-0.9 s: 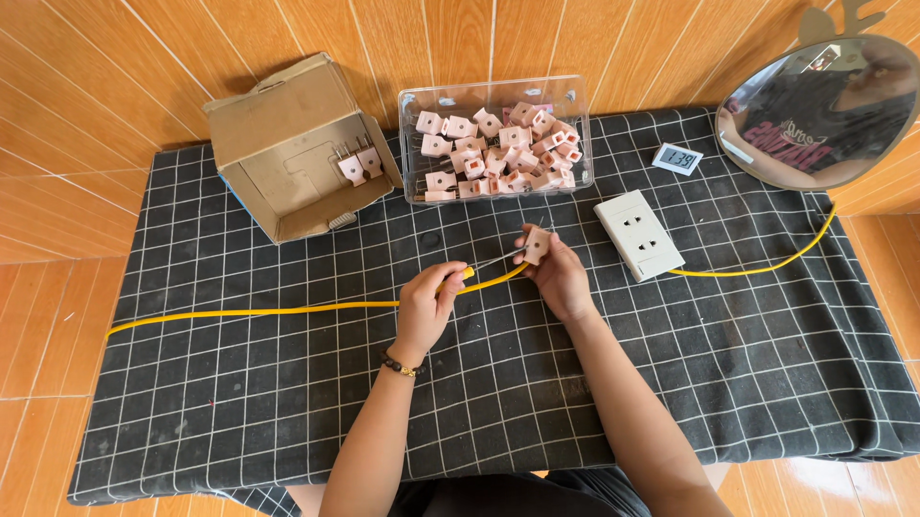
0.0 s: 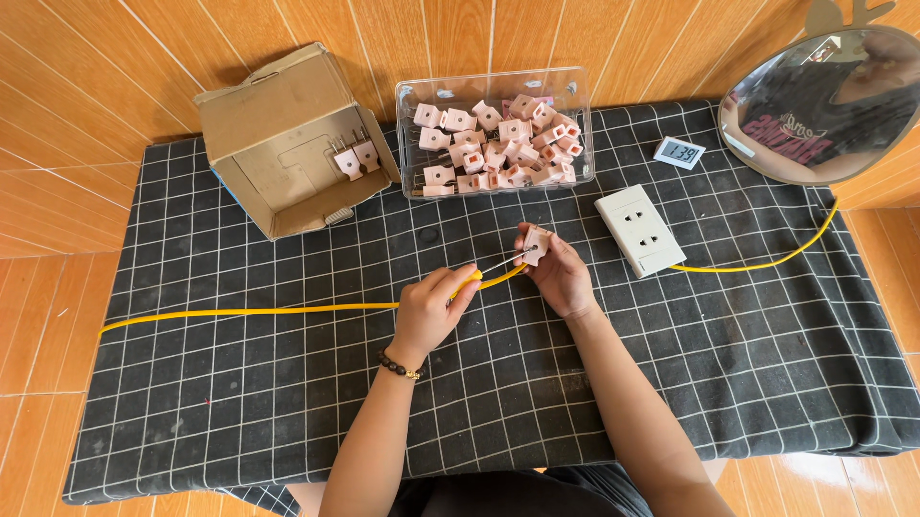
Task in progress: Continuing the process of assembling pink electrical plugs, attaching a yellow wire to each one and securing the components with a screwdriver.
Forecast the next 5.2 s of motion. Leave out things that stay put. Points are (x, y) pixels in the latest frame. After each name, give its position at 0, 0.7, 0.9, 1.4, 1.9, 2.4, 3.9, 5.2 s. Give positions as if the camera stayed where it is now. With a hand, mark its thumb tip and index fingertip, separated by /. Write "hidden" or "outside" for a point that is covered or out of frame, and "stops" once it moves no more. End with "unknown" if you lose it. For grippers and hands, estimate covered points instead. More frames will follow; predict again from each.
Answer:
left hand: (474, 283)/(479, 270) (465, 279)/(469, 266) (461, 275)/(470, 263) (457, 266)/(460, 266) (463, 271)/(471, 270) (469, 277)/(472, 260) (462, 266)/(468, 273) (462, 270)/(464, 266)
right hand: (553, 234)/(520, 224) (537, 242)/(521, 228) (526, 246)/(521, 234) (516, 254)/(517, 241) stops

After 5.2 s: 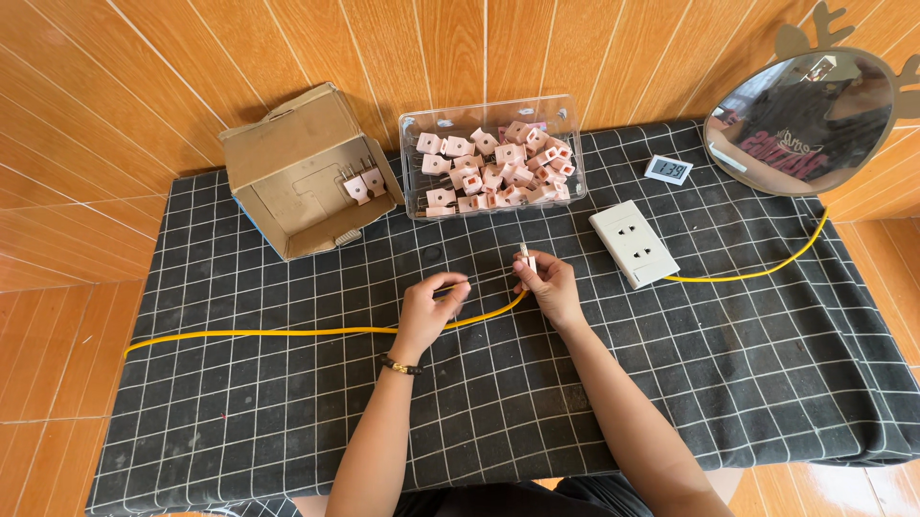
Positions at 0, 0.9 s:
right hand: (513, 261)/(514, 254) (533, 247)/(518, 247)

